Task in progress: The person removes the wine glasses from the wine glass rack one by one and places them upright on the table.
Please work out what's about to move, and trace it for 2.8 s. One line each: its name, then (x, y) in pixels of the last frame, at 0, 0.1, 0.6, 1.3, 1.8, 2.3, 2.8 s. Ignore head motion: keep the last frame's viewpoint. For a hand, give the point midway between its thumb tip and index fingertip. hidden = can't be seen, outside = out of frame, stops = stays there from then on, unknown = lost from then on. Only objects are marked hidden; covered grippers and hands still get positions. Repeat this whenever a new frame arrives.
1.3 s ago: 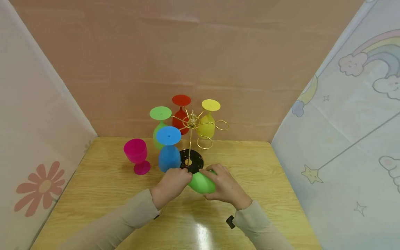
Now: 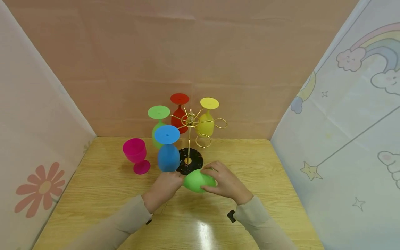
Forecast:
green plastic wine glass: (193, 181) (192, 180) (187, 181) (177, 182) (156, 183) (130, 173) (131, 171)
left hand: (182, 185) (181, 184) (178, 186) (166, 189) (149, 189) (138, 181) (139, 178)
right hand: (204, 183) (205, 181) (218, 156) (221, 136) (212, 122) (204, 112) (198, 110)

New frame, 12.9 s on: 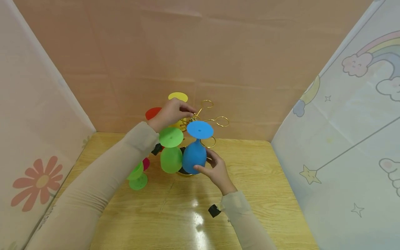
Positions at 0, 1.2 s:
blue plastic wine glass: (196, 149) (196, 162)
right hand: (200, 158) (200, 170)

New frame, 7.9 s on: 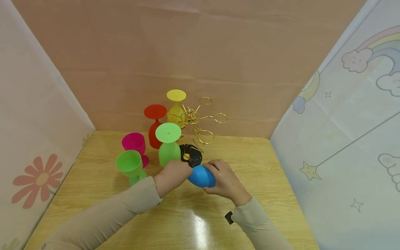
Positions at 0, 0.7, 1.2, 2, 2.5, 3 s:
blue plastic wine glass: (198, 176) (197, 177) (193, 177) (182, 179) (171, 182) (154, 184)
left hand: (186, 177) (184, 181) (176, 182) (171, 188) (161, 192) (150, 193)
right hand: (206, 180) (205, 181) (206, 177) (224, 143) (222, 122) (210, 109)

